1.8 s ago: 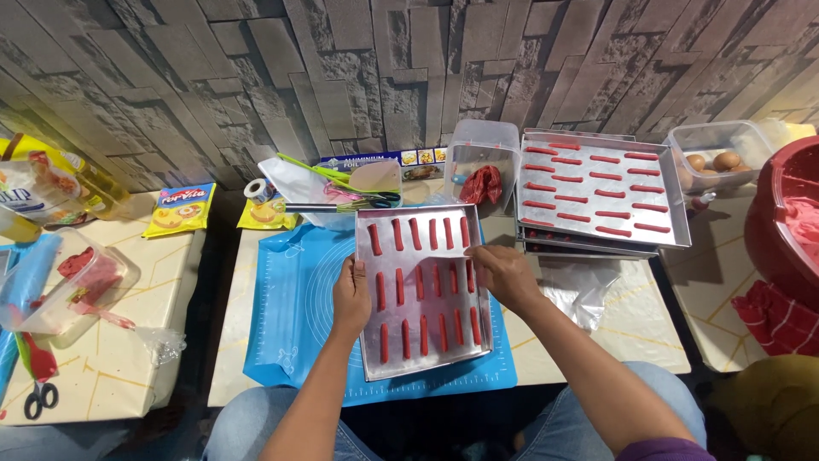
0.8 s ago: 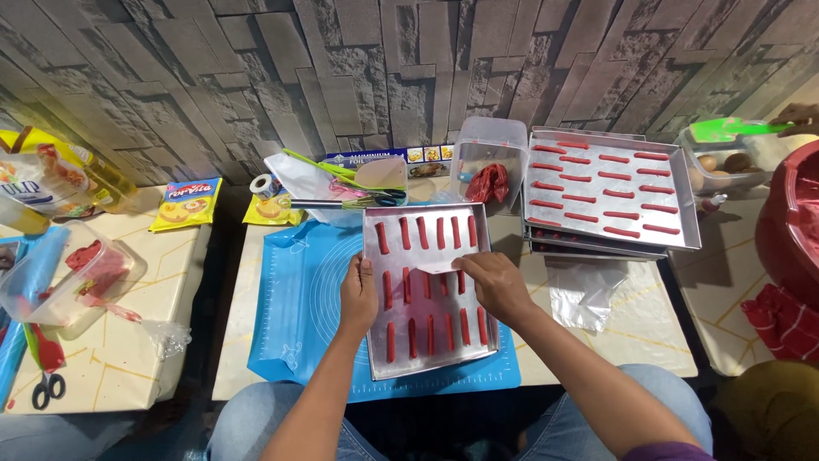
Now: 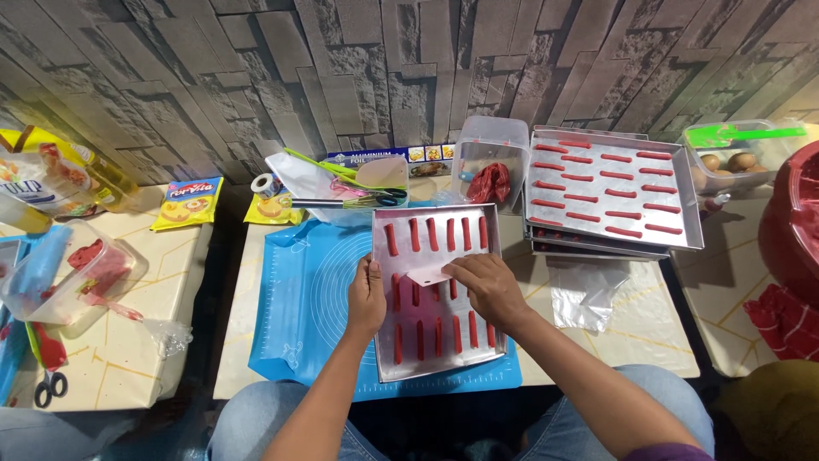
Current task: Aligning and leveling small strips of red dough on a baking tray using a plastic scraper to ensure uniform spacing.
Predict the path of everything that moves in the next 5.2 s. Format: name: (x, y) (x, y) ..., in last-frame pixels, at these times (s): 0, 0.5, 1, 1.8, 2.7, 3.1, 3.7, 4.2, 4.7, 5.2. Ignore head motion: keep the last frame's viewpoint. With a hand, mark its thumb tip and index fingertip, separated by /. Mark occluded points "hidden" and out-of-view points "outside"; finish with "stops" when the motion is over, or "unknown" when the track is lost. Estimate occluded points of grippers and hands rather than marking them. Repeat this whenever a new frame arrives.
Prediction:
metal baking tray with red dough strips: (438, 291) (441, 292) (443, 292) (427, 273) (422, 271) (422, 272) (422, 272) (420, 270) stops
pink plastic scraper: (430, 275) (427, 265) (418, 282) (408, 303) (419, 296) (432, 291) (445, 282) stops
left hand: (374, 263)/(386, 258) (376, 265)/(390, 259) (377, 266)/(391, 259) (361, 260)/(375, 254) (356, 258)/(371, 251) (356, 258)/(371, 252) (354, 259)/(370, 253) (352, 259)/(365, 254) (346, 254)/(360, 252) (347, 254)/(361, 253)
right hand: (466, 271)/(445, 269) (463, 272)/(443, 265) (453, 282)/(435, 278) (435, 301)/(422, 295) (446, 296)/(434, 294) (457, 292)/(446, 285) (469, 282)/(458, 271) (478, 279)/(469, 273) (480, 287)/(467, 283) (474, 288)/(460, 283)

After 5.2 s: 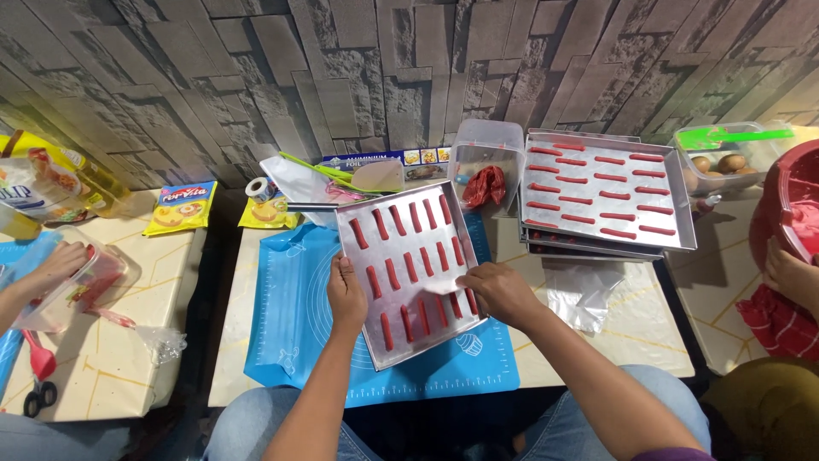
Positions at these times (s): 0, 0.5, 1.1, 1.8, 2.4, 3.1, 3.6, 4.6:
metal baking tray with red dough strips: (412, 273) (411, 274) (413, 273) (414, 274) (420, 275) (393, 258) (394, 257) (387, 249)
pink plastic scraper: (445, 286) (443, 291) (430, 296) (420, 310) (411, 319) (413, 326) (407, 339) (443, 308)
left hand: (342, 258)/(357, 257) (342, 260)/(357, 259) (346, 259)/(359, 258) (350, 260)/(364, 264) (355, 263)/(370, 263) (321, 255)/(335, 254) (320, 250)/(339, 254) (307, 252)/(325, 255)
right hand: (470, 291)/(456, 286) (471, 296)/(453, 288) (458, 296)/(441, 291) (447, 304)/(432, 304) (437, 314)/(421, 313) (439, 314)/(425, 318) (425, 330)/(423, 332) (461, 308)/(458, 307)

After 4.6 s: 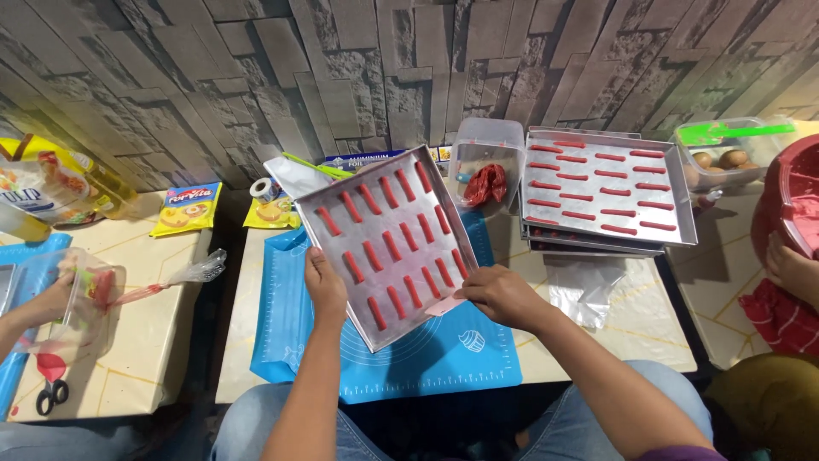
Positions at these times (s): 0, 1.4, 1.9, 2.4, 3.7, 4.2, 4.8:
metal baking tray with red dough strips: (390, 246) (377, 237) (398, 245) (423, 262) (443, 283) (448, 283) (450, 287)
pink plastic scraper: (445, 303) (449, 298) (494, 230) (490, 227) (505, 222) (496, 229) (489, 231)
left hand: (311, 249)/(329, 252) (296, 245)/(301, 236) (316, 249)/(331, 243) (346, 266)/(366, 273) (373, 271)/(384, 261) (378, 275)/(392, 265) (381, 277)/(394, 273)
right hand: (464, 303)/(460, 302) (464, 290)/(458, 290) (501, 239)/(502, 235) (495, 244)/(497, 236) (509, 235)/(510, 227) (500, 242)/(501, 234) (492, 243)/(494, 239)

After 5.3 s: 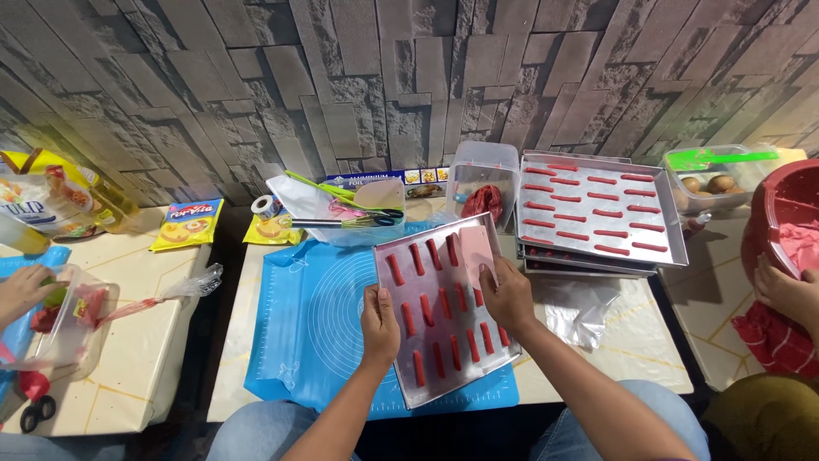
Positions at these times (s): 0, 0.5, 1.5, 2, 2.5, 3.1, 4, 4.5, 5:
metal baking tray with red dough strips: (447, 307) (448, 307) (446, 307) (444, 306) (444, 306) (446, 307) (450, 305) (450, 305) (431, 296)
pink plastic scraper: (477, 256) (481, 252) (473, 255) (450, 259) (455, 258) (439, 272) (427, 281) (421, 286) (409, 309)
left hand: (380, 291)/(392, 299) (380, 294)/(393, 301) (377, 295)/(391, 287) (377, 296)/(390, 283) (380, 293)/(391, 282) (378, 297)/(392, 282) (383, 300)/(394, 280) (381, 298)/(391, 279) (366, 291)/(371, 276)
right hand: (481, 267)/(482, 265) (485, 262)/(489, 259) (474, 265)/(476, 265) (450, 279)/(453, 275) (460, 278)/(463, 275) (440, 290)/(443, 285) (431, 300)/(430, 295) (421, 305)/(424, 296) (413, 330)/(414, 317)

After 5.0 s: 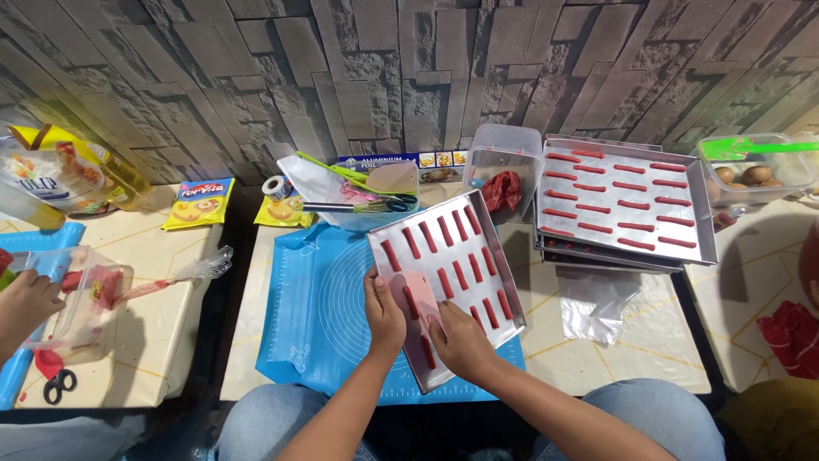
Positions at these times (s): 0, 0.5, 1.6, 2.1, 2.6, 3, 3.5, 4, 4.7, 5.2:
pink plastic scraper: (422, 300) (437, 283) (429, 291) (465, 255) (450, 279) (455, 270) (444, 281) (460, 267) (475, 255) (470, 263)
right hand: (426, 322)/(427, 308) (441, 298)/(445, 291) (434, 309)/(439, 304) (468, 275)/(474, 276) (453, 293)/(456, 285) (462, 287)/(467, 283) (453, 298)/(455, 293) (468, 282)/(468, 278) (479, 274)/(485, 274) (471, 282)/(478, 282)

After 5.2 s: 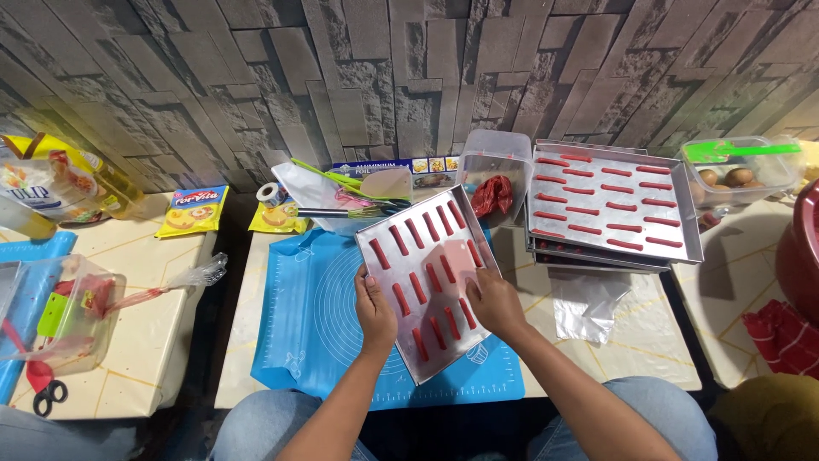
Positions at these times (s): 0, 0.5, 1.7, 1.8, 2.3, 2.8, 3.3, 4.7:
metal baking tray with red dough strips: (433, 282) (433, 283) (432, 280) (434, 281) (434, 277) (436, 275) (434, 275) (406, 260)
pink plastic scraper: (463, 266) (470, 258) (475, 256) (490, 245) (503, 249) (493, 251) (495, 250) (478, 260)
left hand: (371, 278)/(375, 262) (370, 278)/(374, 262) (369, 278)/(373, 263) (370, 278)/(372, 264) (365, 281)/(368, 266) (368, 279)/(371, 260) (369, 279)/(372, 262) (328, 266)/(334, 256)
right hand: (465, 284)/(472, 285) (477, 278)/(482, 276) (483, 275)/(486, 272) (496, 266)/(503, 266) (508, 272)/(514, 275) (501, 276)/(505, 276) (501, 274)/(507, 276) (485, 283)/(490, 279)

